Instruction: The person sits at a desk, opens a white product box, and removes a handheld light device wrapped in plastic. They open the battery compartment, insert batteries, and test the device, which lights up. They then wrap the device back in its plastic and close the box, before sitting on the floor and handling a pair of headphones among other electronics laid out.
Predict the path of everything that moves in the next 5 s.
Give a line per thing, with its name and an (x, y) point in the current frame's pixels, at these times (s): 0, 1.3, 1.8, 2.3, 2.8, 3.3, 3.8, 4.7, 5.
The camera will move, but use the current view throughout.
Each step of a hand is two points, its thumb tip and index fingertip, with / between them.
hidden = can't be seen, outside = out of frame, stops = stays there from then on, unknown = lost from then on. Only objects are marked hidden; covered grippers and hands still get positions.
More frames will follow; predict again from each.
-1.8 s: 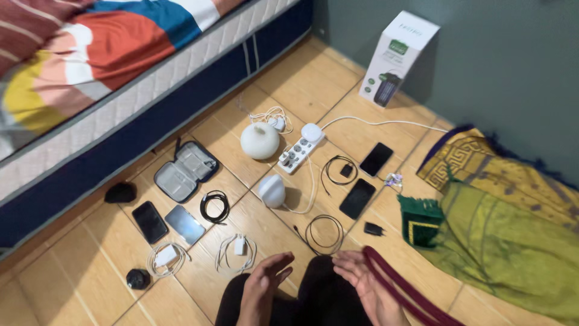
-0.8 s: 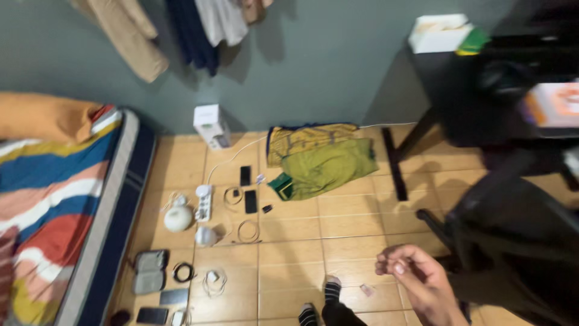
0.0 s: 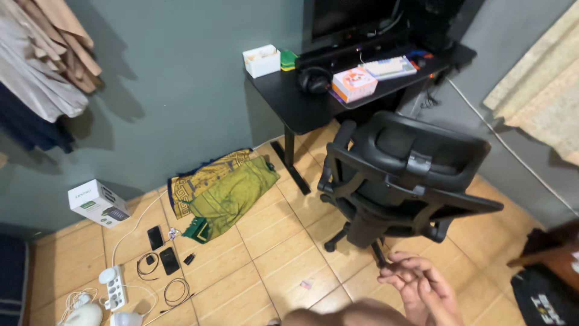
black battery case with yellow interior: hidden outside outside outside outside outside outside outside (276, 75)
left hand: outside/(342, 284) (243, 102)/(254, 103) (237, 60)/(242, 52) (243, 56)/(249, 55) (270, 43)/(276, 41) outside (255, 9)/(265, 18) (270, 1)/outside (269, 81)/(271, 68)
right hand: (425, 283)/(406, 264) (315, 108)/(312, 106) (296, 42)/(297, 36) outside outside outside outside outside (278, 83)/(283, 69)

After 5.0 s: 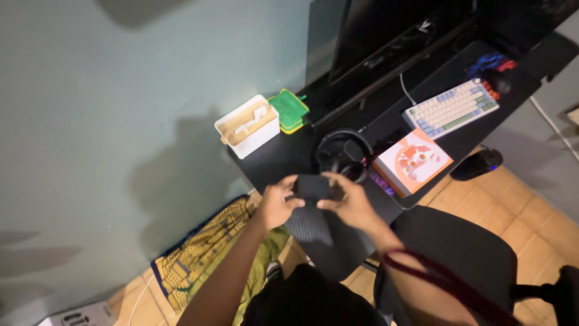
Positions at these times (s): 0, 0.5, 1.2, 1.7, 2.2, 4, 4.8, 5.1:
black battery case with yellow interior: (313, 189) (305, 210) (297, 202) (298, 204) (301, 203) (338, 192) stops
left hand: (303, 201)/(304, 176) (297, 219)/(296, 199) (301, 215)/(288, 187) (297, 215)/(287, 189) (297, 219)/(281, 187) (304, 209)/(310, 184) (367, 222)/(363, 184) (364, 216)/(356, 182)
right hand: (320, 206)/(323, 177) (308, 222)/(310, 198) (305, 215)/(300, 192) (304, 199)/(301, 190) (310, 189)/(309, 186) unknown

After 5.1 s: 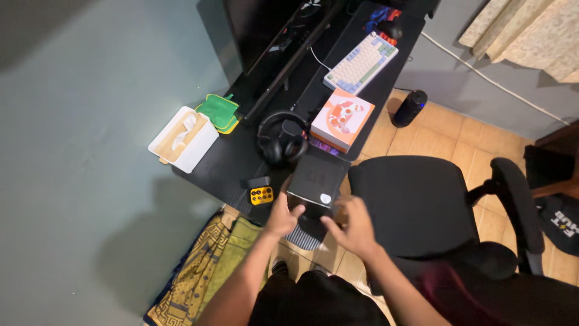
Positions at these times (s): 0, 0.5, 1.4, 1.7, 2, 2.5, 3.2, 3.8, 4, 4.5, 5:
tall black product box with white interior: (318, 182) (314, 195) (318, 185) (329, 179) (337, 180) (339, 189) (351, 194) (346, 190) (345, 189) (341, 189) (338, 187)
white cardboard insert: hidden hidden hidden hidden hidden (342, 195) (342, 195) (342, 191) (341, 191) (338, 177) (309, 164)
left hand: (305, 207)/(289, 177) (335, 211)/(293, 182) (326, 215)/(292, 177) (314, 195)/(304, 177) (311, 188)/(306, 175) (299, 186)/(306, 176) (355, 232)/(314, 179) (357, 223)/(314, 182) (356, 220)/(312, 181) (350, 206)/(317, 180) (315, 188)/(309, 187)
right hand: (324, 219)/(338, 200) (316, 213)/(297, 185) (324, 155)/(324, 165) (351, 173)/(357, 162) (323, 191)/(357, 192) (367, 204)/(370, 192) (363, 212)/(372, 205) (358, 210)/(361, 204) (362, 201)/(358, 199) (357, 177)/(349, 164) (337, 204)/(330, 168)

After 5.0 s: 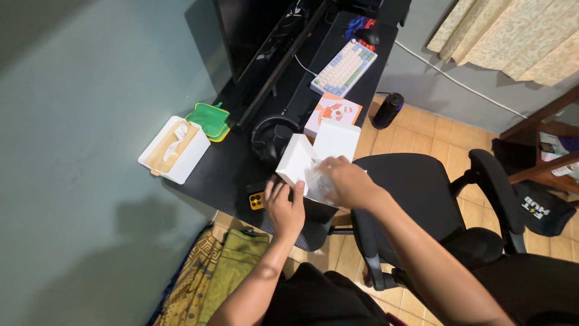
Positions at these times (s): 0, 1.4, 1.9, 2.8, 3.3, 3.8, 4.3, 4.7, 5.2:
tall black product box with white interior: (324, 181) (312, 179) (317, 180) (320, 176) (310, 182) (306, 158) stops
white cardboard insert: (295, 160) (206, 167) stops
white plastic wrap: (319, 184) (305, 185) (303, 190) (309, 185) (315, 156) (296, 174) (286, 229) (289, 219) (325, 143)
left hand: (302, 184)/(296, 184) (269, 207)/(242, 187) (334, 220)/(291, 192) (334, 215)/(287, 184) (329, 210)/(278, 182) (324, 189)/(307, 173) (292, 270)/(293, 260) (289, 271)/(283, 252) (272, 230)/(268, 229)
right hand: (324, 198)/(315, 163) (317, 204)/(308, 167) (311, 201)/(305, 173) (330, 203)/(303, 168) (338, 180)/(316, 123) (314, 154)/(292, 124) (314, 206)/(301, 195) (322, 179)/(314, 174) (404, 131)/(382, 122)

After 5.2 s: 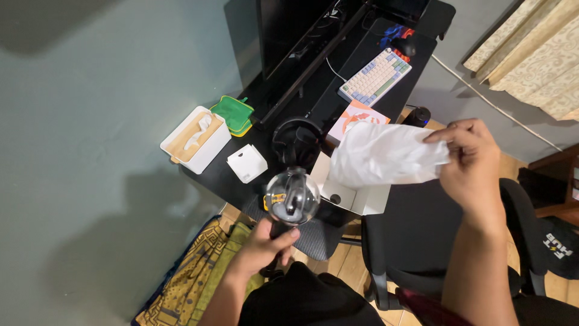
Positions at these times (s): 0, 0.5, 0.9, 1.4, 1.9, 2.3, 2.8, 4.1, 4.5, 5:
tall black product box with white interior: (348, 195) (348, 195) (347, 178) (352, 161) stops
white plastic wrap: (387, 156) (367, 161) (353, 165) stops
light stick with clear globe: (289, 206) (270, 198) (272, 185) (260, 188) (249, 231) (257, 215) (252, 207) (244, 201) (239, 194) (246, 165)
black cylindrical battery holder: hidden hidden hidden hidden hidden hidden hidden hidden (315, 230) (336, 236)
left hand: (300, 233)/(295, 232) (280, 218)/(285, 223) (274, 205)/(293, 203) (275, 203)/(283, 190) (275, 251)/(258, 219) (251, 234)/(209, 197) (269, 209)/(213, 179) (261, 197)/(204, 183) (254, 188)/(202, 177) (256, 165)/(223, 144)
right hand: (451, 153)/(429, 141) (348, 205)/(337, 198) (337, 211)/(342, 201) (334, 197)/(340, 184) (308, 231)/(308, 251) (308, 229)/(297, 250) (294, 259)/(294, 256) (309, 243)/(313, 233) (320, 240)/(329, 236) (339, 237)/(333, 226)

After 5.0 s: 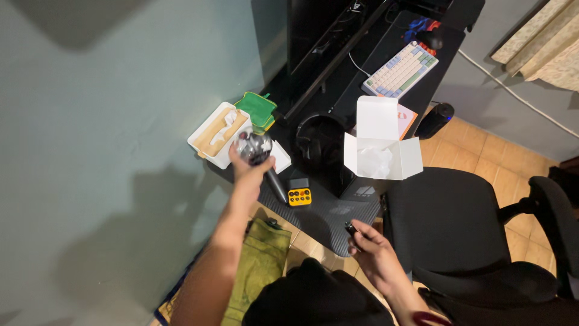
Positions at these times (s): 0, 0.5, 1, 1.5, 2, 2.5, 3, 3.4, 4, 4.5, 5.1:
light stick with clear globe: (262, 161) (276, 162) (277, 163) (264, 153) (269, 154) stops
black cylindrical battery holder: (353, 233) (367, 262) (354, 231) (335, 214) (330, 211) (286, 211) (272, 209) (268, 208) (259, 215) (272, 217) (277, 219)
small battery: hidden hidden hidden hidden hidden hidden hidden hidden (309, 188) (309, 198) (282, 213)
left hand: (272, 161)/(239, 139) (285, 168)/(260, 147) (286, 165)/(256, 156) (266, 161)/(254, 157) (316, 199)/(311, 182) (279, 217)/(277, 204) (270, 218)/(267, 206) (266, 220)/(260, 204) (250, 212)/(250, 194) (268, 224)/(261, 191) (284, 246)/(272, 191)
right hand: (357, 234)/(350, 223) (367, 265)/(363, 256) (355, 237)/(352, 226) (341, 220)/(339, 213) (326, 218)/(327, 205) (321, 221)/(326, 206) (310, 211)/(310, 202) (297, 202)/(294, 198) (313, 184)/(308, 178) (316, 203)/(316, 182) (288, 223)/(286, 205)

